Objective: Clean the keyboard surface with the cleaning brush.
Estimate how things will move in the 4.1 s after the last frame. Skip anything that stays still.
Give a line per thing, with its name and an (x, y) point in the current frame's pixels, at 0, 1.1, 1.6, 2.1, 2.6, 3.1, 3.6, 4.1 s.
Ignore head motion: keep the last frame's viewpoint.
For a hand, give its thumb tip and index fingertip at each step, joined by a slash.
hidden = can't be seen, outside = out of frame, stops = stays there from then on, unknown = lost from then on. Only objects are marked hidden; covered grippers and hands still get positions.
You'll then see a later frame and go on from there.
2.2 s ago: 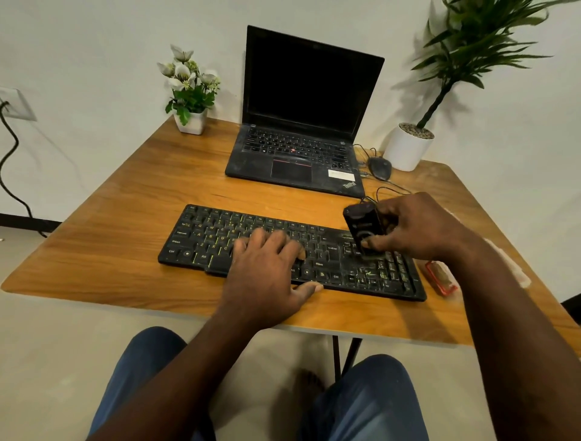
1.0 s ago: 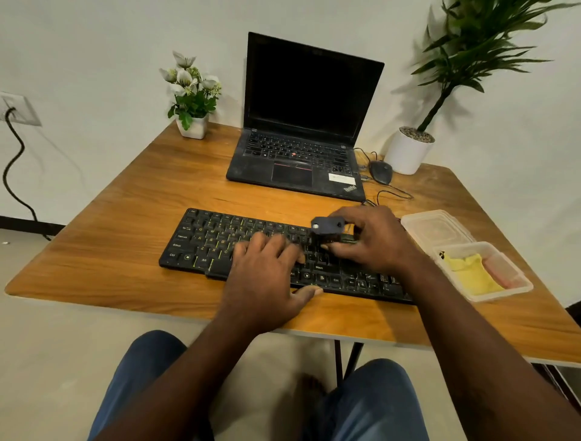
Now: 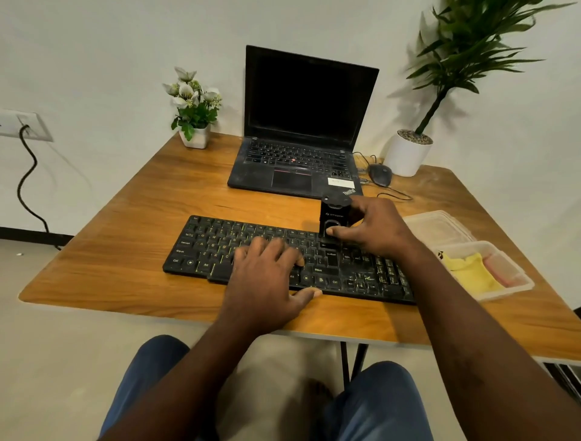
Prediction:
black cleaning brush: (335, 218) (356, 236) (350, 247) (352, 236) (360, 221) (356, 240) (349, 265) (358, 283)
right hand: (330, 231)/(333, 207) (349, 249)/(352, 218) (350, 263)/(352, 246) (348, 253)/(349, 235) (349, 236)/(351, 208) (348, 254)/(347, 231) (341, 280)/(343, 258) (348, 301)/(347, 267)

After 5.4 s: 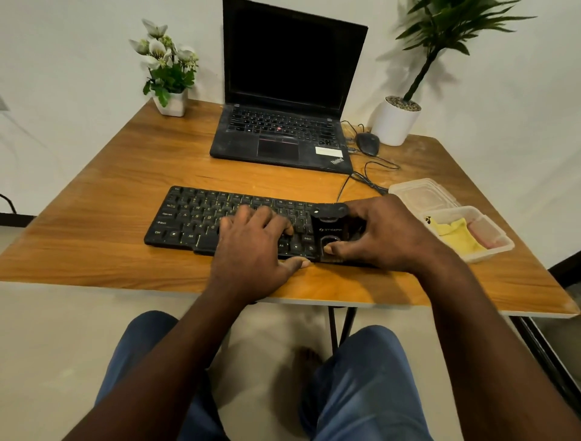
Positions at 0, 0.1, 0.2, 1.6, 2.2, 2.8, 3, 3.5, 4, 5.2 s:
black cleaning brush: (330, 232) (329, 223) (329, 225) (375, 221) (380, 245) (326, 198) (326, 205) (356, 187) (310, 201) (297, 195)
left hand: (309, 257)/(288, 227) (309, 257)/(288, 227) (309, 256)/(288, 226) (308, 258)/(289, 228) (308, 256)/(289, 227) (309, 254)/(290, 225) (308, 254)/(290, 224) (307, 255)/(290, 223) (301, 252)/(281, 218) (301, 255)/(271, 208)
right hand: (327, 245)/(324, 214) (325, 234)/(323, 204) (324, 239)/(321, 208) (365, 228)/(377, 214) (365, 257)/(376, 230) (322, 217)/(322, 190) (323, 220)/(323, 200) (347, 196)/(354, 188) (309, 216)/(311, 194) (295, 209)/(298, 189)

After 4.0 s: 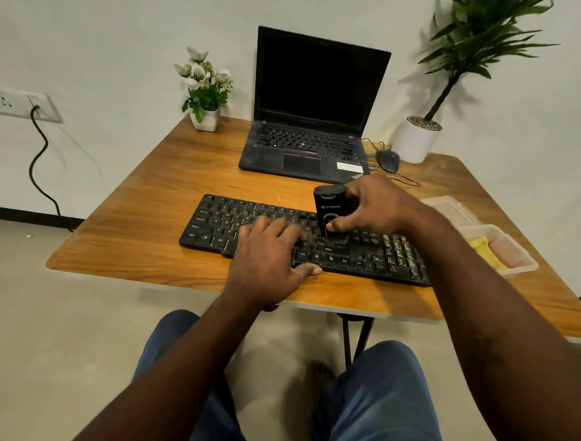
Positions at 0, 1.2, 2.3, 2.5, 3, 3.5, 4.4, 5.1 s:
black cleaning brush: (332, 213) (320, 207) (416, 237) (420, 267) (414, 271) (430, 268) (434, 258) (368, 240)
left hand: (322, 260)/(304, 228) (322, 263)/(296, 218) (322, 265)/(301, 226) (326, 266)/(305, 232) (358, 287)/(352, 264) (377, 284)/(372, 273) (356, 278)/(347, 239) (354, 273)/(341, 241)
right hand: (331, 227)/(333, 206) (317, 220)/(321, 202) (404, 248)/(409, 239) (408, 277)/(411, 278) (406, 278)/(415, 293) (423, 271)/(423, 275) (423, 255)/(428, 260) (363, 242)/(373, 223)

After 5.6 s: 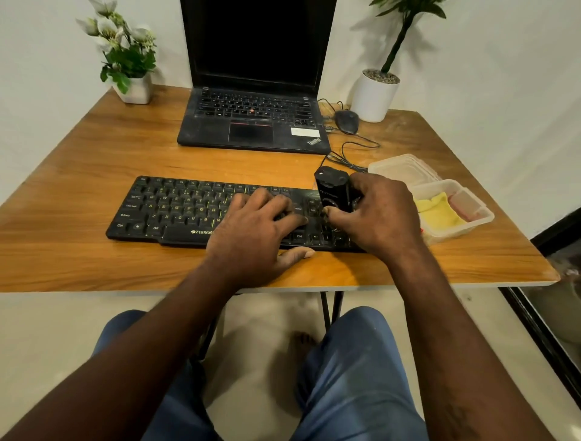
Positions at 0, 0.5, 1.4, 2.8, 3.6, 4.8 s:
black cleaning brush: (335, 194) (340, 213) (368, 222) (333, 197) (348, 188) (339, 189)
right hand: (327, 205)/(337, 186) (325, 224)/(336, 197) (360, 237)/(368, 208) (327, 212)/(331, 188) (336, 203)/(349, 185) (328, 203)/(337, 183)

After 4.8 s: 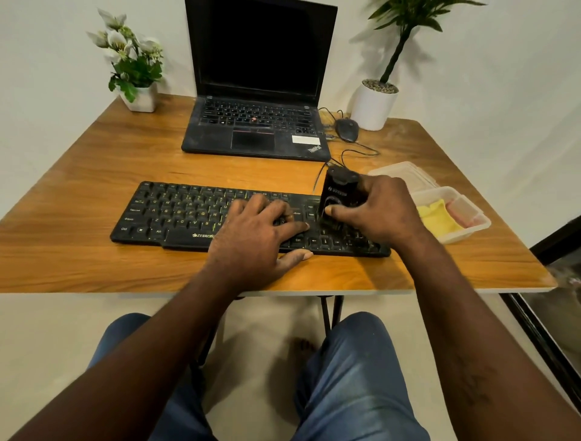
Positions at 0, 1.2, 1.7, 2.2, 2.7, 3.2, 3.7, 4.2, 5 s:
black cleaning brush: (339, 195) (367, 242) (347, 218) (344, 229) (345, 229) (342, 208) (331, 232) (318, 213) (312, 224)
left hand: (308, 248)/(300, 219) (310, 248)/(302, 217) (309, 248)/(302, 217) (309, 248)/(302, 217) (310, 249)/(303, 217) (309, 249)/(303, 217) (307, 249)/(299, 217) (307, 251)/(291, 218) (305, 251)/(287, 218)
right hand: (327, 209)/(336, 190) (356, 249)/(366, 235) (338, 230)/(344, 201) (338, 242)/(341, 213) (338, 242)/(338, 213) (331, 222)/(337, 197) (325, 248)/(328, 226) (311, 227)/(313, 199) (306, 236)/(310, 210)

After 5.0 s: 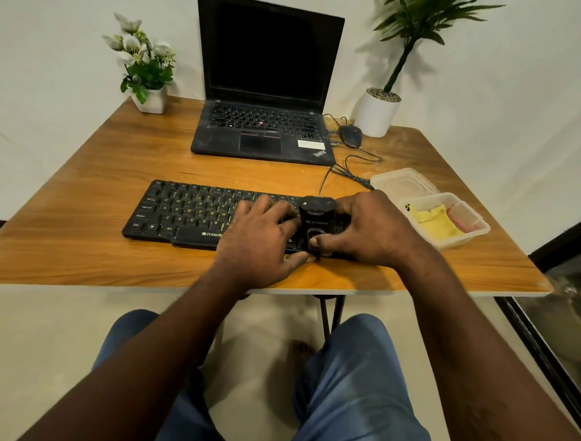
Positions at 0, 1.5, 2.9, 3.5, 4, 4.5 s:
black cleaning brush: (319, 225) (355, 198) (287, 165) (286, 165) (304, 165) (288, 165)
black external keyboard: (259, 220) (231, 222) (211, 207) stops
left hand: (311, 251)/(293, 219) (311, 239)/(278, 231) (265, 184)/(262, 190) stops
right hand: (313, 235)/(317, 211) (343, 210)/(351, 199) (285, 177)/(286, 161) (282, 179)/(283, 157) (299, 177)/(298, 157) (285, 180)/(287, 163)

